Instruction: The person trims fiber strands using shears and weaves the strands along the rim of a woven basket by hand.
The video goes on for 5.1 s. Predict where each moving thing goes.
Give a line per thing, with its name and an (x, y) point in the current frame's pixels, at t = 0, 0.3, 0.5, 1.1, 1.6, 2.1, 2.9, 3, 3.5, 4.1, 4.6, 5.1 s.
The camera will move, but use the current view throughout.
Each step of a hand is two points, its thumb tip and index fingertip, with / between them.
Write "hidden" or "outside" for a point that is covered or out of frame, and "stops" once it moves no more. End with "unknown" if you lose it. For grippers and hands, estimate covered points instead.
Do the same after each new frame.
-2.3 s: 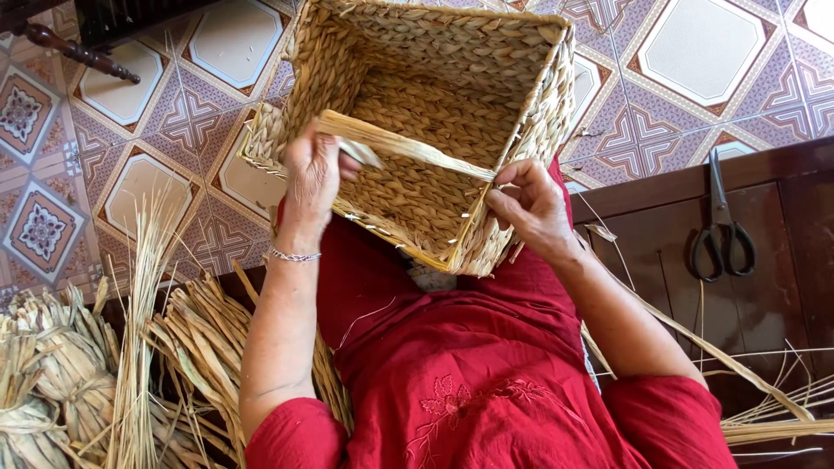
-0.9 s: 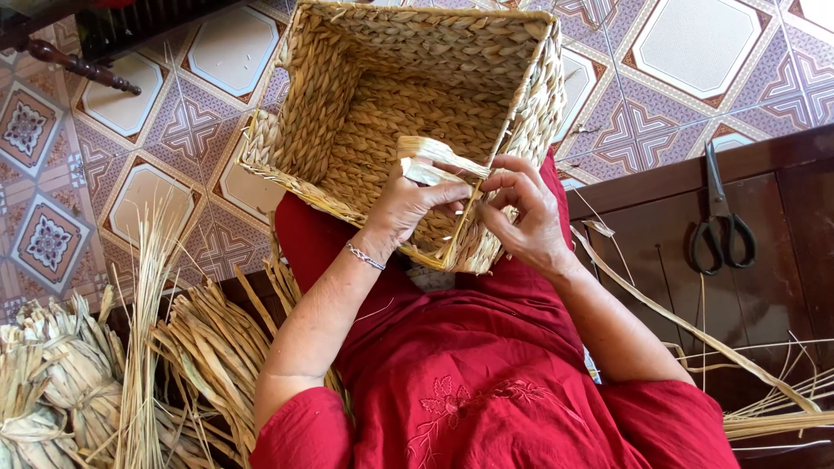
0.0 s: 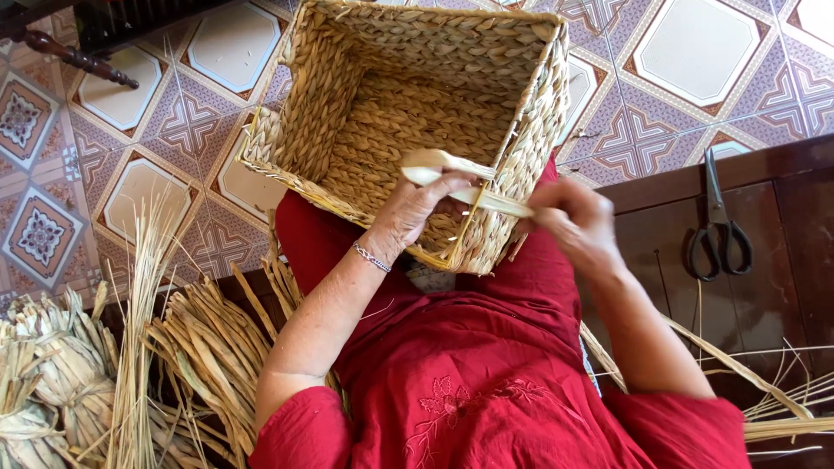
flat dried fiber strand: (450, 167) (537, 231) (532, 235) (504, 211) (555, 273) (369, 134) (415, 143) (428, 152) (430, 174) (437, 167) (457, 165) (521, 251)
left hand: (465, 182)/(464, 171) (473, 195)/(475, 184) (483, 203)/(485, 190) (481, 199)/(479, 176) (500, 226)/(495, 176) (400, 137)/(410, 134) (390, 138)/(411, 149) (418, 154)/(434, 164) (465, 196)/(462, 179) (463, 198)/(465, 176) (459, 184)/(461, 176) (471, 203)/(471, 184)
right hand: (545, 210)/(540, 208) (613, 262)/(615, 262) (590, 272)/(593, 271) (504, 221)/(520, 223) (531, 227)/(527, 241) (495, 192)/(500, 175) (487, 200)/(497, 186) (487, 200)/(498, 186) (488, 204)/(500, 191) (485, 207)/(487, 199) (514, 202)/(518, 204) (573, 296)/(571, 294)

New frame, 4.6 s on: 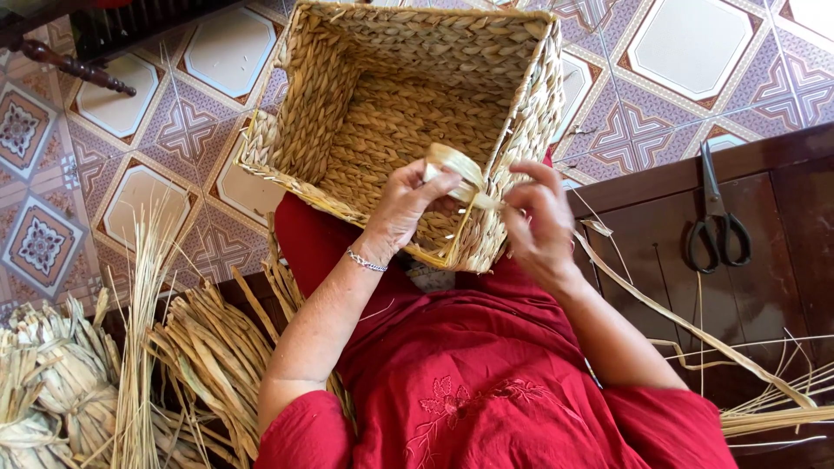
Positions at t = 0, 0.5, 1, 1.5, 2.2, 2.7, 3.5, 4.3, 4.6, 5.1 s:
flat dried fiber strand: (453, 163) (519, 248) (522, 260) (532, 280) (378, 155) (400, 164) (434, 179) (441, 181) (470, 194) (514, 253)
left hand: (456, 183)/(458, 175) (468, 201)/(468, 182) (478, 217)/(471, 183) (487, 231)/(483, 176) (377, 148)/(312, 110) (364, 151)/(356, 140) (461, 203)/(464, 191) (464, 200)/(468, 190) (460, 196)/(468, 195) (477, 203)/(471, 203)
right hand: (511, 199)/(515, 200) (573, 292)/(570, 289) (495, 234)/(505, 238) (517, 253)/(519, 261) (486, 187)/(498, 170) (486, 209)/(498, 180) (482, 207)/(495, 176) (481, 218)/(491, 211) (503, 229)/(507, 229) (556, 303)/(561, 308)

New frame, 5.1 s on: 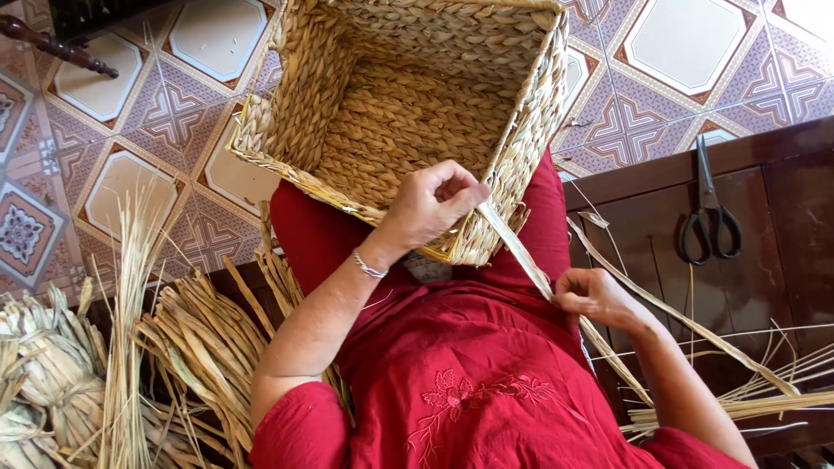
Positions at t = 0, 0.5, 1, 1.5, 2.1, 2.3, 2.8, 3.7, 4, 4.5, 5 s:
flat dried fiber strand: (516, 248) (515, 263) (512, 252) (382, 160) (407, 164) (415, 169) (441, 189) (441, 188) (474, 213) (503, 257) (511, 280)
left hand: (482, 196)/(476, 197) (476, 218)/(471, 205) (483, 235)/(477, 183) (392, 158)/(346, 116) (367, 148)/(365, 140) (408, 172)/(421, 175) (460, 210)/(459, 197) (458, 206)/(462, 188) (464, 206)/(467, 197) (468, 222)/(469, 203) (470, 223)/(466, 212)
right hand: (554, 298)/(559, 303) (489, 237)/(494, 239) (501, 255)/(516, 255) (476, 226)/(480, 207) (486, 226)/(474, 212) (485, 228)/(473, 214) (493, 228)/(476, 215) (473, 223)/(482, 212) (514, 233)/(514, 238) (542, 299)/(554, 302) (491, 254)/(501, 258)

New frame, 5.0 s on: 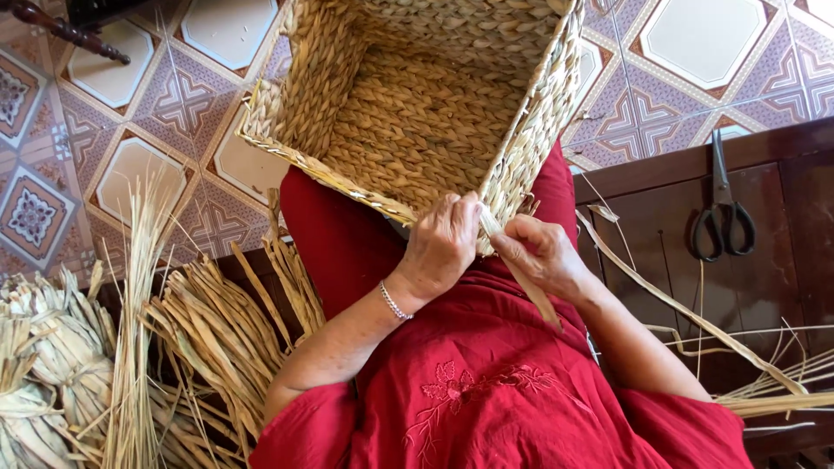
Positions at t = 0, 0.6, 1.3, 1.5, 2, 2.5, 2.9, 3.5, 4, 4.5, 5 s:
flat dried fiber strand: (517, 267) (497, 294) (410, 149) (424, 166) (443, 188) (452, 185) (457, 181) (452, 185) (461, 193) (504, 229) (506, 250)
left hand: (477, 208)/(473, 196) (478, 230)/(475, 208) (415, 174)/(402, 132) (381, 141)/(380, 134) (462, 206)/(462, 190) (469, 209)/(466, 193) (470, 205)/(468, 195) (468, 202)/(466, 181) (460, 201)/(463, 183) (450, 214)/(464, 200) (474, 216)/(466, 212)
right hand: (497, 241)/(508, 245) (493, 273)/(506, 265) (476, 238)/(480, 208) (475, 240)/(477, 210) (477, 240)/(482, 212) (478, 240)/(481, 214) (486, 232)/(489, 211) (485, 215)/(490, 214) (536, 224)/(528, 223) (543, 244)/(539, 258) (539, 294)/(534, 280)

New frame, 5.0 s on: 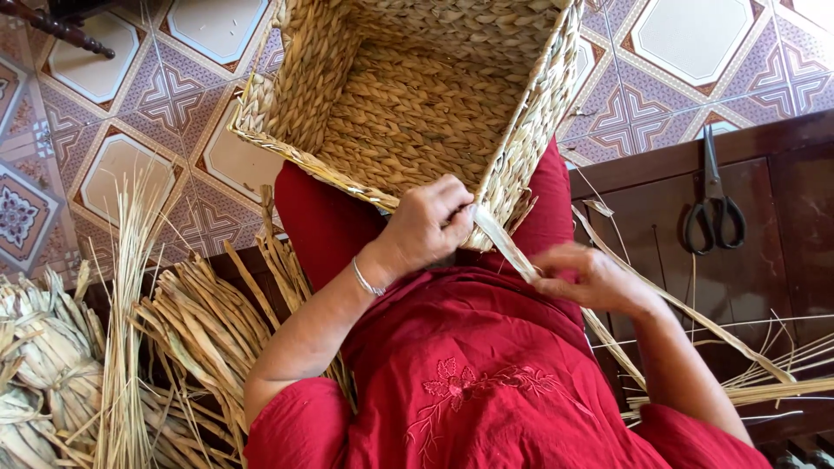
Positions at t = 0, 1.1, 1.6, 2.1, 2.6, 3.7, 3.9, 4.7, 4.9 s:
flat dried fiber strand: (506, 244) (436, 256) (407, 179) (435, 184) (447, 202) (459, 201) (459, 201) (486, 241) (489, 256)
left hand: (474, 209)/(466, 206) (465, 225)/(460, 198) (396, 164)/(338, 115) (399, 183)/(412, 162) (454, 218)/(442, 203) (459, 223)/(450, 210) (459, 221)/(439, 218) (460, 225)/(464, 203) (457, 227)/(462, 212)
right hand: (538, 288)/(532, 274) (466, 289)/(491, 286) (477, 236)/(475, 219) (461, 241)/(468, 220) (464, 241)/(472, 221) (471, 231)/(474, 222) (474, 228)/(473, 225) (532, 270)/(533, 271) (532, 292)/(527, 294)

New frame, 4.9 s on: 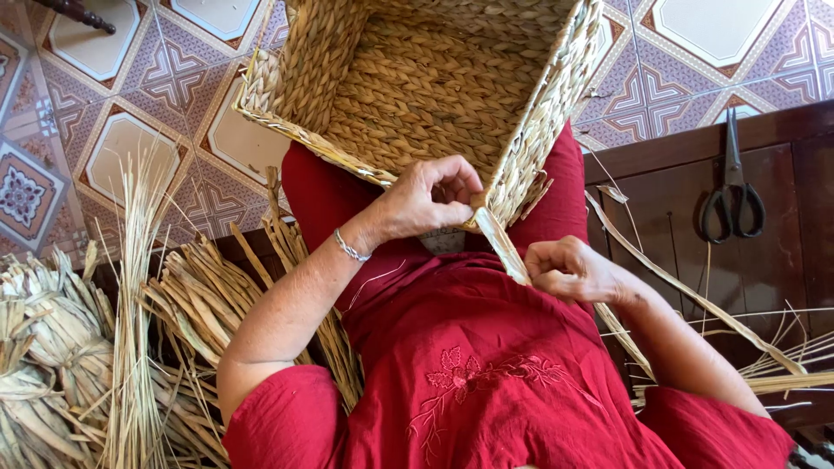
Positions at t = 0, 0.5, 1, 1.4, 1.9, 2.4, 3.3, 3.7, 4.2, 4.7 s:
flat dried fiber strand: (502, 244) (499, 257) (491, 260) (517, 248) (442, 239) (439, 206) (463, 203) (468, 203) stops
left hand: (470, 213)/(475, 198) (484, 216)/(480, 197) (489, 223)/(485, 184) (482, 231)/(488, 206) (470, 231)/(469, 217) (429, 212)/(421, 186) (452, 203)/(460, 190) (465, 206)/(470, 196) (477, 212)/(471, 201) (474, 208)/(473, 193)
right hand: (544, 280)/(539, 283) (490, 252)/(506, 258) (487, 266)/(507, 277) (521, 248)/(519, 261) (499, 214)/(485, 182) (487, 216)/(482, 179) (489, 211)/(501, 215) (488, 212)/(499, 213) stops

